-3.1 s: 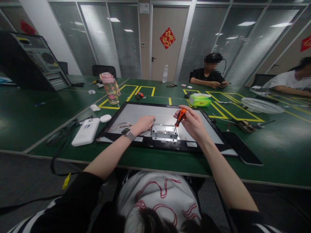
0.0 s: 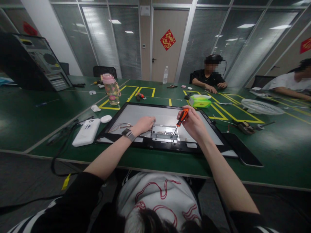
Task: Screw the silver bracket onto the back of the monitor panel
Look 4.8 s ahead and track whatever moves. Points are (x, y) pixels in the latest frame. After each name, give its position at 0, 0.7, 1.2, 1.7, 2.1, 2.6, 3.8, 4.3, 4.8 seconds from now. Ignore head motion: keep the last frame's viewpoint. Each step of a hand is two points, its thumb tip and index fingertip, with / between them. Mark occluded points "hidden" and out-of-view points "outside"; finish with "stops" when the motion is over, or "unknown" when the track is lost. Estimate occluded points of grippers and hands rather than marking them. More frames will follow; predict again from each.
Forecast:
right hand: (188, 110)/(184, 108) (188, 111)/(184, 108) (186, 112)/(183, 108) (187, 112)/(182, 109) (188, 111)/(182, 109) (184, 114)/(182, 110) (181, 116)/(182, 108) (179, 120)/(178, 107) (178, 124)/(179, 109)

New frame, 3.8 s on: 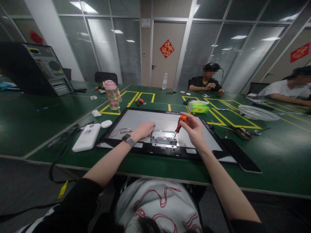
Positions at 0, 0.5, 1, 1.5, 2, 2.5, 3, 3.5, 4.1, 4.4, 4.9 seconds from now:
orange and black screwdriver: (179, 126) (179, 125) (179, 126) (179, 126) (177, 126) (179, 125) (180, 125) (178, 120) (165, 122) (166, 122) (163, 125)
right hand: (180, 122)/(181, 114) (178, 126)/(177, 113) (178, 130)/(178, 115) (177, 128)/(177, 115) (177, 127)/(176, 114) (177, 126)/(177, 115) (179, 126)/(179, 115) (177, 119)/(178, 109) (163, 120)/(166, 112) (164, 119)/(166, 112) (161, 126)/(162, 114)

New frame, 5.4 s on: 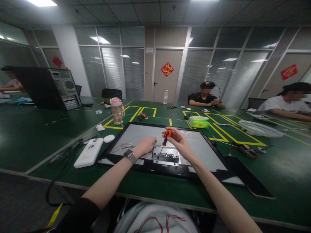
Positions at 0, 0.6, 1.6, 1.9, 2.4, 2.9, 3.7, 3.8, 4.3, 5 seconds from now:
right hand: (167, 138)/(165, 130) (168, 134)/(166, 131) (169, 134)/(165, 127) (167, 138)/(167, 129) (165, 143)/(162, 131) stops

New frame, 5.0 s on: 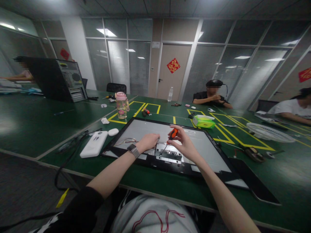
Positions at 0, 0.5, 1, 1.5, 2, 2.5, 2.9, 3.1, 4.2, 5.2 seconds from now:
orange and black screwdriver: (171, 138) (172, 138) (173, 138) (186, 134) (206, 158) (211, 158) stops
left hand: (158, 140)/(160, 139) (158, 139)/(159, 140) (158, 140)/(159, 139) (157, 139)/(159, 139) (158, 139)/(160, 139) (157, 154)/(161, 142) (158, 151)/(163, 140) (158, 149)/(163, 138) (157, 154)/(162, 143) (157, 154)/(162, 143)
right hand: (170, 141)/(170, 128) (171, 140)/(171, 127) (172, 141)/(172, 130) (185, 134)/(190, 130) (210, 161)/(213, 166) (182, 160)/(180, 150) (183, 155)/(183, 146) (182, 152)/(183, 145) (182, 159)/(184, 149) (248, 168)/(256, 172)

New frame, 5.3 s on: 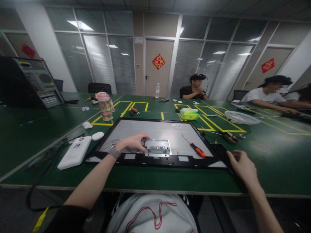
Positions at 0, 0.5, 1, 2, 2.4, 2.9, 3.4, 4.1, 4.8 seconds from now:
silver metal bracket: (157, 148) (156, 147) (156, 148) (157, 148) (157, 148) (162, 148) (168, 148) (160, 148) (163, 148)
left hand: (145, 152)/(150, 140) (145, 152)/(150, 140) (145, 152)/(149, 140) (153, 147)/(152, 146) (153, 148)/(152, 147) (161, 152)/(165, 152) (168, 153)/(168, 155) (156, 145)/(158, 145) (165, 151)/(165, 155)
right hand: (227, 151)/(231, 152) (239, 162)/(235, 155) (246, 160)/(243, 154) (239, 149)/(236, 146) (230, 151)/(228, 147) (172, 151)/(168, 152) (176, 149)/(174, 150) (175, 149)/(174, 151) (191, 145)/(189, 146)

